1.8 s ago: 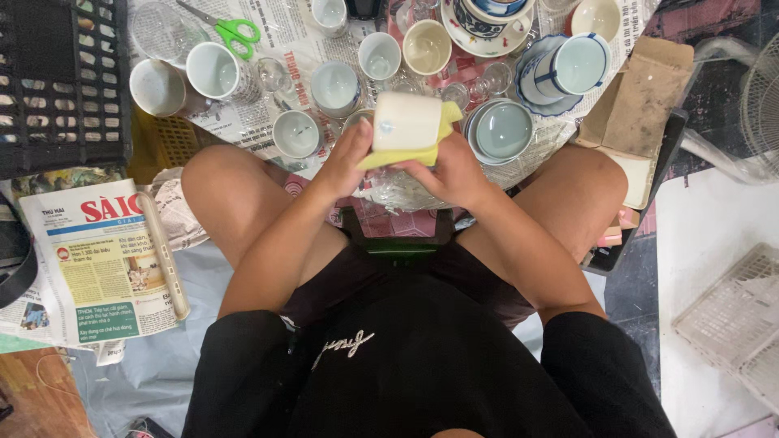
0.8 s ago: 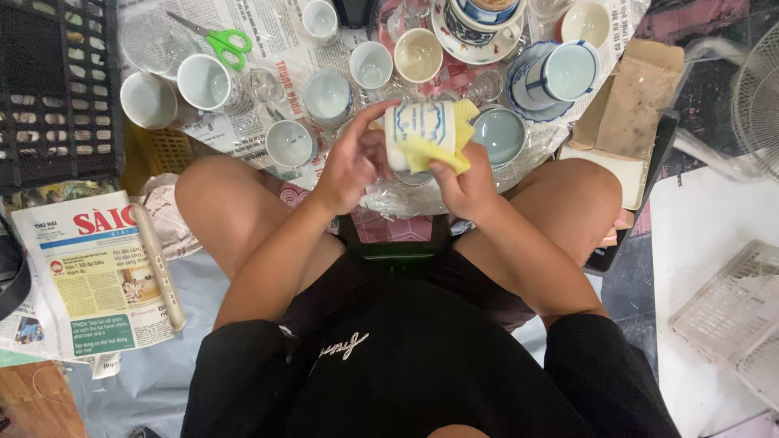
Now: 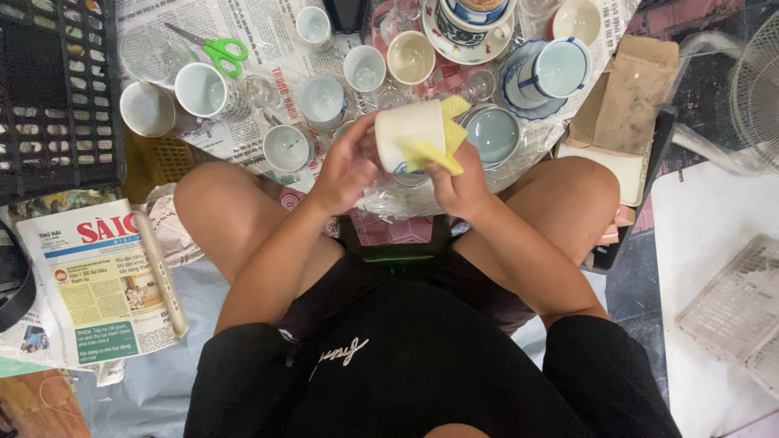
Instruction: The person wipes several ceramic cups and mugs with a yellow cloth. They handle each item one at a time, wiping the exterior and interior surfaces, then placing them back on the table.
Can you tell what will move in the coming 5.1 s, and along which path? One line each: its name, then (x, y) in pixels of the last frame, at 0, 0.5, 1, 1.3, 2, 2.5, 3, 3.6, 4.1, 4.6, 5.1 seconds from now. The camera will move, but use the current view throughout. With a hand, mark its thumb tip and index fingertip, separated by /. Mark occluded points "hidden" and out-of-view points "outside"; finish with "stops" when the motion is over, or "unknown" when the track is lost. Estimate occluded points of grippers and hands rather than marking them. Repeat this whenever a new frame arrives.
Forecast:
white cup with blue emblem: (409, 134) (399, 142) (395, 146) (397, 126) (391, 134) (403, 143) (387, 162) (335, 136) (397, 174) (334, 72) outside
yellow cloth: (441, 146) (434, 143) (430, 163) (436, 129) (439, 142) (432, 142) (428, 171) (423, 139) (423, 174) (419, 152) (385, 146)
left hand: (374, 169)/(387, 117) (396, 181)/(385, 118) (367, 151)/(385, 118) (390, 171)/(383, 116) (385, 179)/(378, 108) (387, 175)/(394, 135) (377, 196)/(390, 132) (341, 163)/(344, 94) (412, 205)/(406, 131) (365, 104)/(327, 36) outside
right hand: (426, 160)/(414, 145) (425, 161)/(415, 149) (412, 176)/(402, 153) (432, 148)/(422, 135) (419, 160)/(414, 136) (426, 156)/(418, 148) (441, 185)/(424, 176) (438, 165)/(440, 121) (436, 173)/(425, 109) (461, 144)/(439, 86) (421, 152)/(408, 95)

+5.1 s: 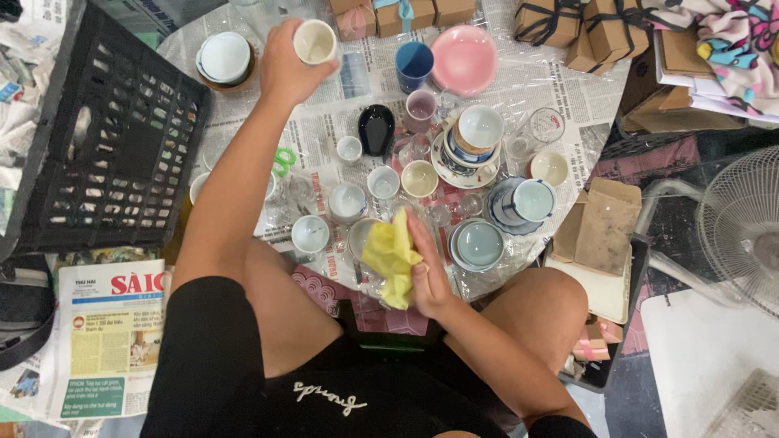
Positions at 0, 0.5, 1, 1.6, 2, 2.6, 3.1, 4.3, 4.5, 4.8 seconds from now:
white cup with blue emblem: (314, 43) (308, 29) (313, 37) (281, 53) hidden hidden hidden hidden hidden hidden
yellow cloth: (391, 254) (384, 254) (374, 261) (344, 301) (331, 307) (419, 226) (448, 235) (428, 288) (417, 289) (439, 276)
tall brown ceramic cup: (198, 190) (198, 190) (198, 190) (198, 190) (199, 199) (233, 185) (373, 219) (402, 254) (396, 251) (405, 248)
left hand: (336, 65)/(304, 23) (326, 49)/(294, 14) (328, 65)/(298, 26) (205, 198)/(176, 161) (223, 209)/(176, 178) (184, 186)/(241, 156) (363, 245)/(364, 198) (387, 270)/(390, 229) (386, 256)/(386, 235) (394, 275)/(397, 226)
right hand: (419, 262)/(413, 217) (413, 268)/(402, 227) (401, 273)/(388, 233) (374, 303)/(354, 266) (360, 305)/(340, 268) (465, 205)/(444, 194) (507, 217)/(484, 204) (407, 285)/(402, 272) (403, 286)/(399, 270) (417, 277)/(414, 266)

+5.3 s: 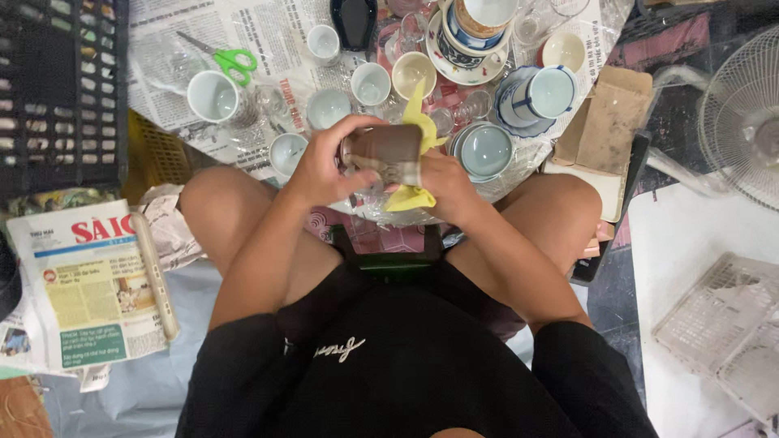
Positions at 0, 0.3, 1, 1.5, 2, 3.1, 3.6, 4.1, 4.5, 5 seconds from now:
yellow cloth: (420, 140) (409, 142) (420, 177) (417, 143) (411, 162) (415, 169) (416, 170) (416, 172) (418, 159) (420, 164)
tall brown ceramic cup: (382, 153) (374, 155) (383, 138) (376, 150) (372, 145) (383, 138) (378, 142) (378, 148) (375, 148) (385, 141)
left hand: (377, 176)/(382, 126) (371, 181)/(379, 134) (384, 173)/(371, 112) (352, 151)/(363, 132) (373, 170)/(367, 123) (377, 173)/(362, 117) (356, 166)/(369, 120) (374, 170)/(374, 121) (386, 187)/(367, 118) (377, 168)/(375, 134)
right hand: (403, 194)/(394, 181) (387, 198)/(385, 176) (433, 180)/(405, 142) (406, 178)/(404, 156) (405, 185)/(389, 164) (403, 171)/(395, 152) (402, 176)/(394, 158) (394, 183)/(391, 160) (398, 181)/(393, 159) (402, 176)/(395, 158)

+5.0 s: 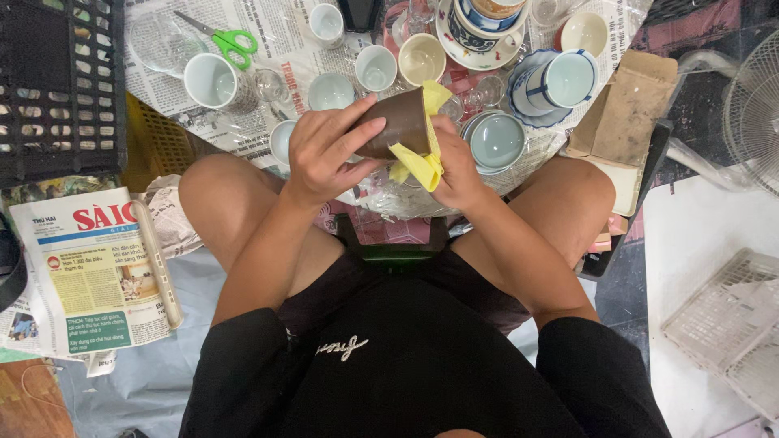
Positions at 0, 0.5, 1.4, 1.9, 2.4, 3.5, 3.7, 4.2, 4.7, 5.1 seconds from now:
yellow cloth: (427, 151) (429, 136) (484, 95) (404, 143) (418, 142) (424, 130) (423, 101) (385, 130) (416, 127) (448, 188)
tall brown ceramic cup: (389, 127) (392, 131) (375, 117) (354, 126) (386, 142) (386, 158) (382, 158) (370, 158) (393, 143) (400, 179)
left hand: (382, 155)/(379, 120) (383, 167)/(385, 110) (350, 149)/(368, 96) (379, 170)/(374, 113) (395, 180)/(378, 108) (390, 179)/(378, 124) (368, 133)/(387, 134) (355, 118)/(392, 136) (395, 160)/(382, 117) (416, 202)/(401, 149)
right hand: (407, 163)/(401, 145) (426, 151)/(418, 129) (472, 122)/(500, 87) (421, 208)/(398, 164) (407, 196)/(418, 118) (395, 205)/(405, 135) (394, 208)/(409, 135) (407, 180)/(404, 143) (440, 131)/(434, 123) (431, 128)/(418, 154)

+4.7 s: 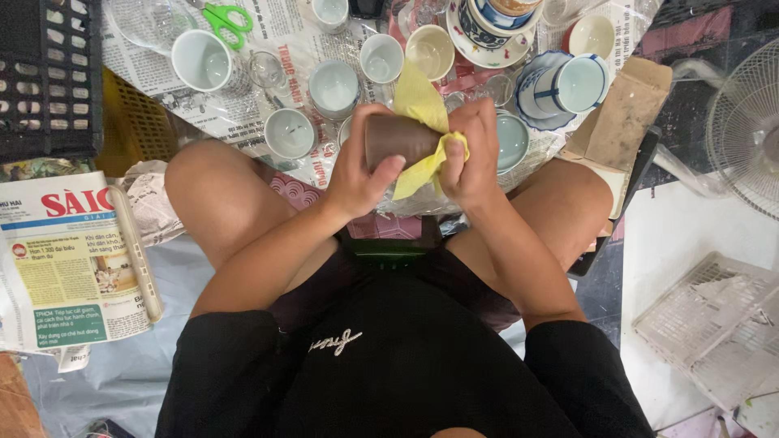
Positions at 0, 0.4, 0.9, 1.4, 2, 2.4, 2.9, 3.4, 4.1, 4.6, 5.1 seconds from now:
yellow cloth: (426, 128) (449, 190) (415, 168) (473, 131) (404, 165) (425, 159) (404, 120) (431, 164) (387, 227) (408, 181) (404, 122)
tall brown ceramic cup: (402, 142) (403, 179) (376, 128) (394, 143) (378, 134) (378, 142) (394, 150) (398, 146) (388, 169) (390, 148) (389, 120)
left hand: (403, 160)/(390, 115) (420, 204)/(411, 150) (373, 133)/(372, 103) (379, 132)/(382, 116) (390, 150)/(388, 117) (361, 158)/(359, 106) (363, 130)/(371, 98) (407, 174)/(382, 111) (400, 198)/(410, 147) (407, 168)/(389, 119) (370, 130)/(391, 118)
right hand: (451, 133)/(444, 125) (436, 129)/(420, 154) (409, 178)/(407, 129) (507, 118)/(467, 93) (402, 185)/(425, 102) (446, 174)/(435, 120) (418, 199)/(438, 128) (457, 135)/(434, 127) (416, 214)/(382, 158) (393, 199)/(405, 119) (433, 175)/(428, 122)

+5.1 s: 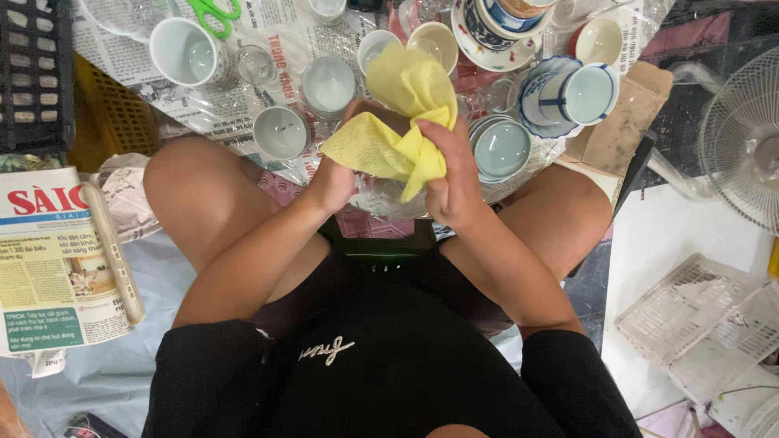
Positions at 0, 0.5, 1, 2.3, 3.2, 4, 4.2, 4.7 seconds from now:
yellow cloth: (399, 122) (421, 140) (395, 137) (453, 111) (427, 125) (437, 95) (439, 102) (446, 92)
tall brown ceramic cup: (382, 118) (387, 172) (386, 140) (349, 120) (403, 166) (402, 150) (407, 148) (386, 127)
left hand: (361, 126)/(383, 114) (410, 190)/(395, 127) (368, 122)/(392, 136) (372, 173)/(360, 91) (403, 201)/(396, 134) (388, 176)/(391, 119) (392, 187)/(391, 112) (385, 154)/(383, 99)
right hand: (429, 179)/(425, 121) (459, 116)/(427, 107) (431, 155)/(432, 110) (497, 109)/(466, 105) (436, 214)/(409, 169) (411, 182)/(415, 154) (435, 189)/(436, 152) (443, 164)/(462, 122)

